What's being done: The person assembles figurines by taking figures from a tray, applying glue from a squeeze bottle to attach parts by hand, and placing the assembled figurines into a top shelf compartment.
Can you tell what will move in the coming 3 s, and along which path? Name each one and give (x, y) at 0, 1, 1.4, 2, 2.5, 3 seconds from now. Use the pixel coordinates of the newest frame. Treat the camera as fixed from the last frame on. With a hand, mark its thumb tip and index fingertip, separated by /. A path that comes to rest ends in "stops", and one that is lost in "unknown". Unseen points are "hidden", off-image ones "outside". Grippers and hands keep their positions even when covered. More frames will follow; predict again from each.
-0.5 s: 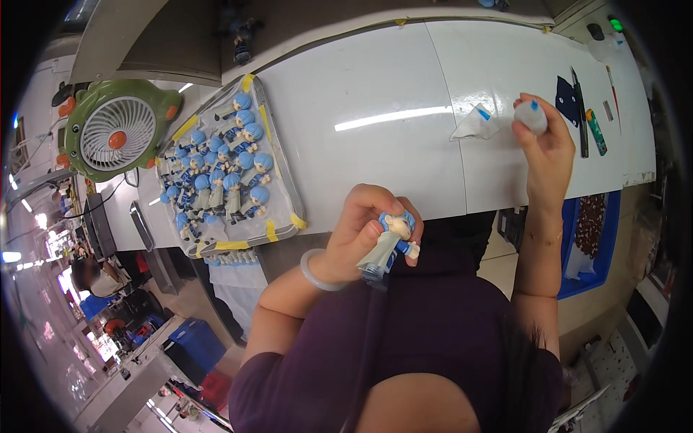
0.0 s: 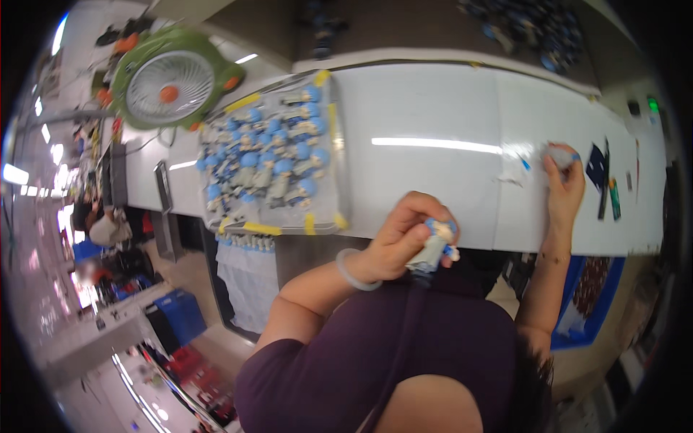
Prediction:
glue squeeze bottle with blue tip: (561, 158) (556, 157) (554, 161) stops
left hand: (419, 233)/(439, 219) (280, 106)/(282, 92) outside outside outside outside

